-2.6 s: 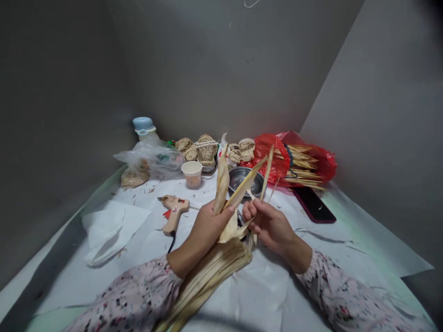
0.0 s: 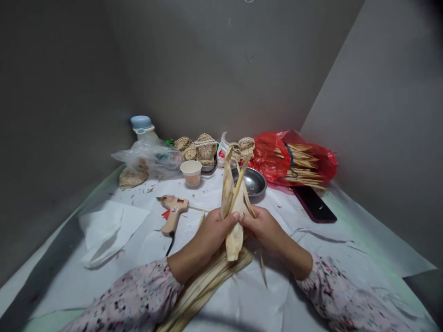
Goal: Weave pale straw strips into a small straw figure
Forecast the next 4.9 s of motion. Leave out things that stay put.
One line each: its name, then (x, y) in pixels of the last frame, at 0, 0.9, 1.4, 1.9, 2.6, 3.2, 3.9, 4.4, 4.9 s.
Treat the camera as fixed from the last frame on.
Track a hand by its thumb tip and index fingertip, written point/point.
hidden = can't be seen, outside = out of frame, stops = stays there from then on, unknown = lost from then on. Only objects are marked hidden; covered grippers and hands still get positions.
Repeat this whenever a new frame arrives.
broad dried corn husk: (227, 190) (221, 190) (213, 190) (214, 191) (221, 194) stops
pale corn husk piece: (237, 212) (237, 196) (227, 199) (225, 199) (236, 213) (238, 217) (238, 216) (238, 212) (236, 206)
bunch of thin husk strips: (254, 219) (261, 212) (293, 198) (392, 189) (258, 217) (257, 218) (256, 214) (255, 214) (258, 212)
left hand: (243, 215)/(245, 218) (240, 209)/(240, 210) (231, 206)/(226, 209) (232, 205)/(228, 208) (242, 212)/(243, 214) (243, 216)/(244, 219) (242, 217)/(244, 218) (244, 215)/(242, 212) (241, 213)/(236, 214)
right hand: (236, 219)/(235, 220) (251, 208)/(252, 216) (291, 187)/(297, 201) (400, 162)/(413, 174) (239, 211)/(242, 222) (239, 214)/(239, 231) (237, 216)/(239, 223) (238, 213)/(235, 214) (245, 206)/(247, 222)

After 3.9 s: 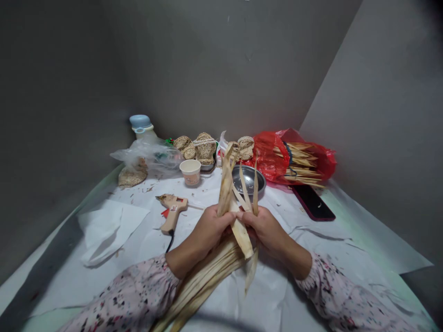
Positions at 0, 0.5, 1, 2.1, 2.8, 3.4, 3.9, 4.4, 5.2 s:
pale corn husk piece: (237, 214) (237, 210) (235, 205) (231, 204) (235, 209) (235, 210) (238, 212) (237, 209) (237, 216)
left hand: (241, 215)/(243, 216) (242, 214)/(241, 210) (239, 211)/(235, 212) (238, 209)/(230, 217) (240, 212)/(237, 215) (238, 210)/(235, 216) (242, 211)/(241, 222) (243, 209)/(244, 215) (239, 219)/(237, 222)
right hand: (236, 215)/(238, 221) (237, 211)/(234, 212) (244, 204)/(246, 220) unknown

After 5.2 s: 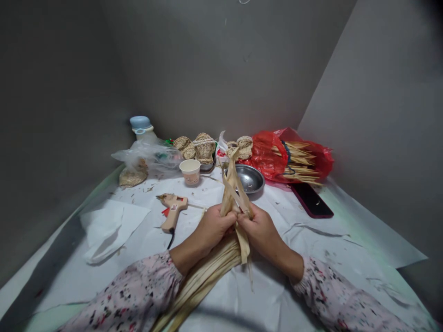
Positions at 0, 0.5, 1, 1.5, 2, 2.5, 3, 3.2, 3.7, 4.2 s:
broad dried corn husk: (227, 196) (222, 195) (220, 194) (207, 193) (212, 193) (216, 192) (223, 194) (227, 195) (220, 195) (207, 194)
pale corn husk piece: (237, 214) (235, 204) (236, 197) (225, 198) (229, 201) (236, 205) (238, 208) (238, 209) (237, 206) (228, 220)
bunch of thin husk strips: (246, 210) (256, 204) (259, 201) (308, 181) (333, 172) (255, 203) (253, 206) (251, 207) (261, 202) (320, 173)
left hand: (239, 217)/(237, 220) (238, 209)/(237, 216) (238, 209)/(236, 214) (224, 199)/(221, 204) (231, 201)/(227, 204) (237, 205)/(234, 205) (242, 210)/(237, 218) (244, 212)/(236, 225) (236, 207)/(237, 214) (221, 201)/(218, 202)
right hand: (240, 217)/(238, 218) (244, 209)/(242, 218) (248, 197)/(248, 213) (302, 168)/(306, 184) (325, 160)/(321, 174) (236, 210)/(235, 213) (238, 213)/(236, 219) (238, 217)/(237, 222) (253, 205)/(251, 209) (323, 173)/(330, 177)

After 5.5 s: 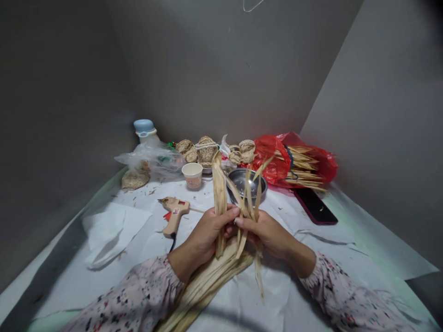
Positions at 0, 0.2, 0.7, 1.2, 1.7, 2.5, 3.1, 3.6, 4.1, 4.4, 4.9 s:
broad dried corn husk: (220, 198) (217, 198) (226, 196) (246, 225) (255, 250) (255, 250) (255, 250) (252, 241) (247, 222) (241, 215) (243, 195)
bunch of thin husk strips: (252, 210) (272, 193) (292, 185) (268, 198) (278, 195) (250, 199) (237, 202) (214, 191) (229, 193) (230, 192) (224, 193)
left hand: (240, 209)/(238, 216) (237, 207)/(235, 213) (245, 216)/(242, 211) (253, 221)/(249, 204) (262, 234)/(261, 237) (236, 204)/(241, 210) (239, 227)/(242, 226) (225, 199)/(225, 204) (243, 207)/(240, 218) (250, 216)/(248, 211) (236, 215)/(232, 211)
right hand: (237, 219)/(233, 225) (261, 197)/(261, 207) (278, 179)/(275, 187) (259, 189)/(256, 199) (276, 178)/(271, 196) (242, 194)/(228, 200) (223, 201)/(217, 212) (249, 208)/(249, 211) (250, 208)/(249, 210) (248, 216)/(241, 197) (250, 213)/(235, 208)

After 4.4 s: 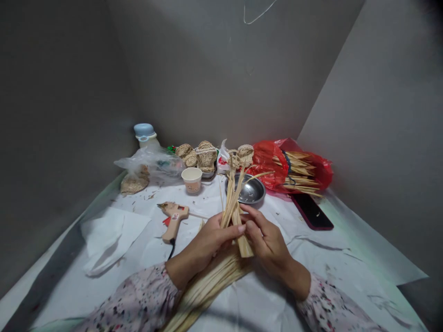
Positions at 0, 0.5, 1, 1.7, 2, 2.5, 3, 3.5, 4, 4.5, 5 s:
broad dried corn husk: (240, 226) (242, 207) (249, 201) (251, 206) (250, 206) (253, 204) (253, 204) (263, 196) (263, 196) (274, 194) (251, 202)
bunch of thin husk strips: (229, 203) (223, 203) (226, 208) (227, 209) (228, 211) (229, 211) (228, 209) (217, 205) (219, 205) (218, 205) (228, 211)
left hand: (248, 227)/(246, 221) (235, 226)/(232, 221) (248, 231)/(240, 216) (243, 224)/(234, 233) (243, 226)/(235, 239) (245, 230)/(239, 237) (242, 222)/(233, 237) (232, 215)/(232, 220) (232, 221)/(237, 219) (232, 217)/(232, 218) (249, 232)/(238, 236)
right hand: (247, 226)/(240, 207) (248, 224)/(234, 217) (249, 227)/(245, 213) (243, 231)/(236, 225) (242, 232)/(236, 230) (244, 231)/(234, 230) (248, 224)/(239, 222) (261, 210)/(257, 210) (265, 206)/(258, 204) (267, 205)/(263, 203) (247, 221)/(243, 218)

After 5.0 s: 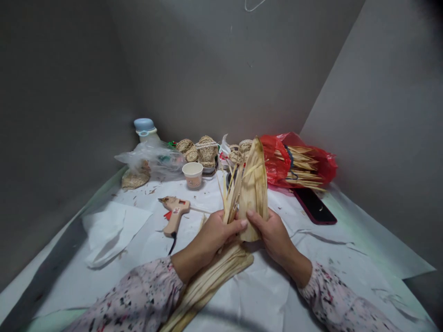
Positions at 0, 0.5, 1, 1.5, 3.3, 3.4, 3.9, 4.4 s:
broad dried corn husk: (253, 192) (253, 197) (251, 197) (254, 194) hidden (269, 186) (249, 194) (248, 194)
bunch of thin husk strips: (229, 201) (228, 202) (229, 205) (228, 203) (219, 200) (223, 202) stops
left hand: (250, 222)/(239, 227) (245, 217)/(235, 228) (248, 223)/(238, 233) (244, 223)/(238, 229) (236, 207)/(237, 210) (240, 211)/(240, 212) (248, 219)/(242, 221) (246, 217)/(235, 230)
right hand: (249, 211)/(244, 210) (246, 222)/(236, 218) (243, 225)/(239, 228) (243, 222)/(239, 223) unknown

